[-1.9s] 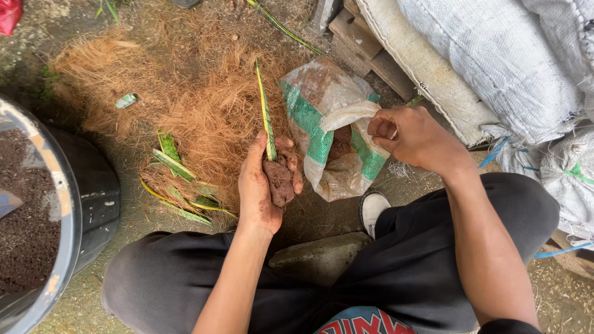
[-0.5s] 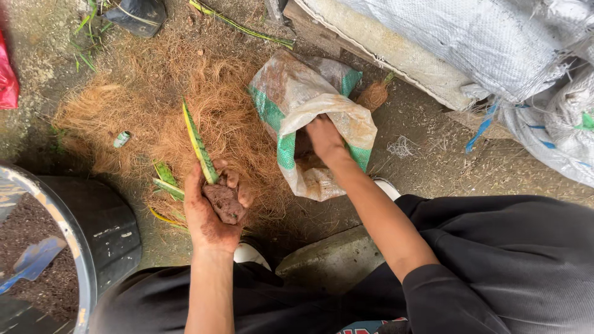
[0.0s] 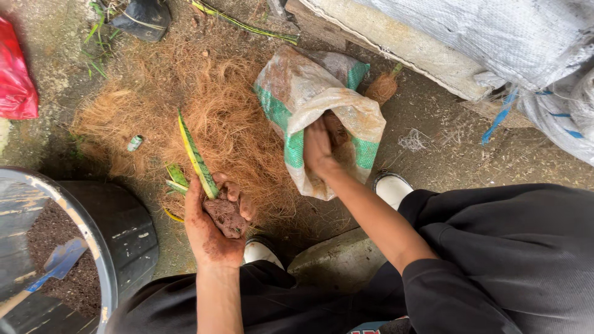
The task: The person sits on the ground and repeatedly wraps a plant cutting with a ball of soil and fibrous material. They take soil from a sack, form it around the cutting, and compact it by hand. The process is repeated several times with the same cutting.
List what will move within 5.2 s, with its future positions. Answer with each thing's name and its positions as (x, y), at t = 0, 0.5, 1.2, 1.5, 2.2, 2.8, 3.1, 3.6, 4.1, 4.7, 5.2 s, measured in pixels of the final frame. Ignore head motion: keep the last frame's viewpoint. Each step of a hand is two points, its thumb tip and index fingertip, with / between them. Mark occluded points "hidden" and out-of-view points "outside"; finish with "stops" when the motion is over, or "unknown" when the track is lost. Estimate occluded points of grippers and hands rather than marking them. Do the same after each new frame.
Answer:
snake plant cutting with soil ball: (219, 207) (220, 211) (223, 210) (224, 210) (230, 214) (230, 211) (225, 211) (229, 216) (231, 209) (220, 206) (207, 193)
left hand: (192, 181)/(224, 182) (192, 185)/(222, 184) (197, 183)/(228, 186) (198, 184)/(228, 186) (202, 192)/(234, 192) (203, 190)/(233, 190) (198, 189)/(225, 188) (201, 192)/(226, 193) (198, 184)/(234, 182) (177, 181)/(222, 164) (164, 181)/(201, 158)
right hand: (311, 136)/(310, 116) (299, 126)/(308, 114) (325, 102)/(313, 104) (321, 104)/(313, 107) (318, 106)/(316, 107) (312, 106)/(310, 105) (309, 107)/(310, 104) (309, 106)/(310, 99) (315, 137)/(313, 123) (286, 159)/(275, 125) (236, 148)/(241, 129)

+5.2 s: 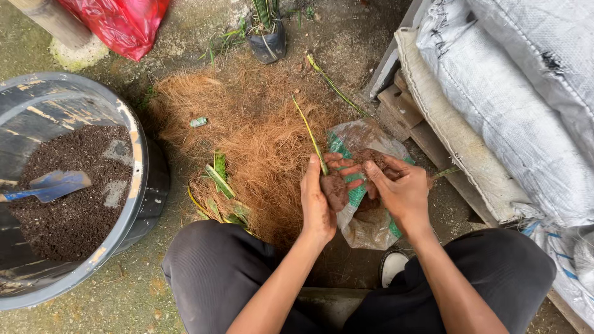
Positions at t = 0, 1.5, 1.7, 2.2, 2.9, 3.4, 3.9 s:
snake plant cutting with soil ball: (331, 184) (342, 174) (353, 172) (350, 183) (336, 178) (344, 188) (361, 186)
left hand: (310, 159)/(338, 158) (351, 170)/(338, 142) (346, 172)/(335, 135) (315, 159)/(360, 148) (290, 160)/(342, 136) (310, 173)/(309, 132) (310, 181)/(328, 156)
right hand: (367, 164)/(369, 154) (362, 170)/(348, 158) (373, 163)/(351, 169) (384, 162)/(359, 165) (389, 182)/(366, 171) (378, 170)/(355, 132) (393, 167)/(361, 177)

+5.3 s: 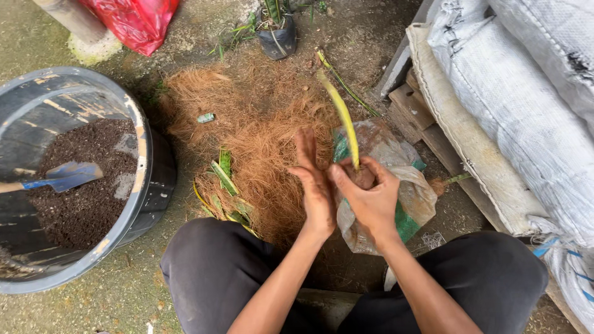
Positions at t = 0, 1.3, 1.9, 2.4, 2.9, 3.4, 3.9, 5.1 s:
snake plant cutting with soil ball: (358, 173) (350, 176) (329, 177) (319, 190) (361, 194) (334, 189) (351, 175) (362, 179)
left hand: (291, 167)/(299, 130) (281, 179)/(295, 133) (318, 164)/(324, 141) (314, 159)/(320, 172) (380, 207)/(355, 156) (328, 165)/(336, 170) (332, 178)/(301, 138) (302, 194)/(288, 147)
right hand: (337, 171)/(343, 165) (327, 178)/(328, 169) (367, 166)/(334, 157) (386, 185)/(368, 161) (383, 173)/(362, 178) (352, 206)/(362, 169) (352, 171)/(346, 157) (383, 155)/(346, 172)

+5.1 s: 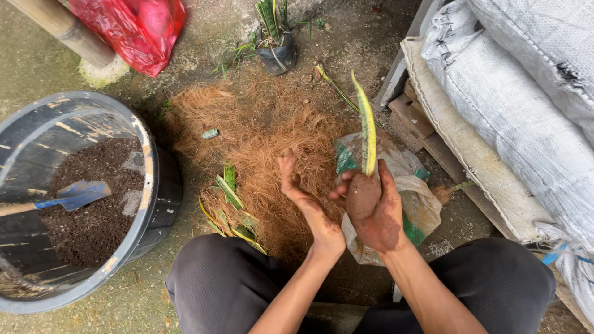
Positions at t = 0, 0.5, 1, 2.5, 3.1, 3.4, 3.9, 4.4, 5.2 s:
snake plant cutting with soil ball: (365, 186) (346, 183) (398, 207) (330, 197) (321, 197) stops
left hand: (306, 202)/(293, 156) (341, 167)/(350, 165) (380, 200)/(378, 159) (354, 199)/(338, 183) (336, 196)/(325, 188) (341, 198)/(331, 190) (339, 195)/(328, 189) (335, 194)/(324, 190) (341, 195)/(329, 191)
right hand: (385, 163)/(350, 180) (415, 190)/(403, 153) (438, 193)/(391, 174) (383, 206)/(376, 196) (379, 186)/(379, 179) (356, 184)/(360, 176) (380, 205)/(378, 186) (390, 204)/(385, 187) (382, 207)/(381, 195)

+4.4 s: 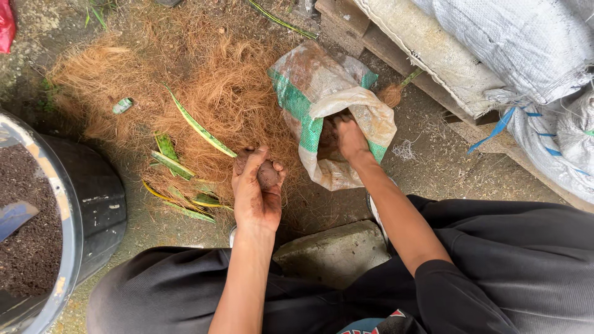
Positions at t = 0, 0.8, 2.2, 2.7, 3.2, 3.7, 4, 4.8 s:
snake plant cutting with soil ball: (247, 163) (252, 160) (260, 158) (258, 157) (255, 157) (262, 148) (276, 141) (254, 140)
left hand: (262, 150)/(251, 148) (269, 149)/(257, 147) (278, 148)/(265, 142) (276, 146)/(266, 143) (274, 146)/(264, 143) (241, 138)/(261, 127) (256, 133)/(274, 121) (258, 133)/(256, 119)
right hand: (343, 131)/(334, 114) (336, 137)/(332, 124) (344, 114)/(348, 103) (339, 136)/(335, 115) (350, 130)/(339, 113) (363, 130)/(362, 113) (363, 129)/(365, 125) (294, 151)/(282, 143)

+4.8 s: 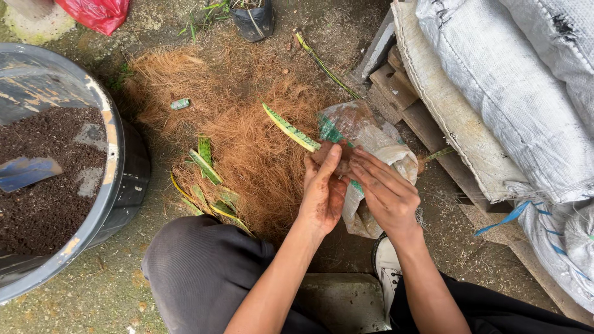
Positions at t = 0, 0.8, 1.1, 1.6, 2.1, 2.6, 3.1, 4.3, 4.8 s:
left hand: (334, 150)/(326, 141) (325, 154)/(321, 144) (344, 159)/(324, 144) (354, 159)/(327, 144) (358, 163)/(332, 149) (340, 155)/(320, 144) (340, 159)/(319, 146) (330, 166)/(317, 135) (347, 185)/(323, 141)
right hand: (358, 172)/(354, 162) (352, 172)/(362, 155) (371, 164)/(374, 155) (381, 164)/(385, 159) (397, 168)/(396, 166) (427, 172)/(427, 169) (399, 195)/(398, 189) (358, 174)/(350, 135) (349, 177)/(351, 142)

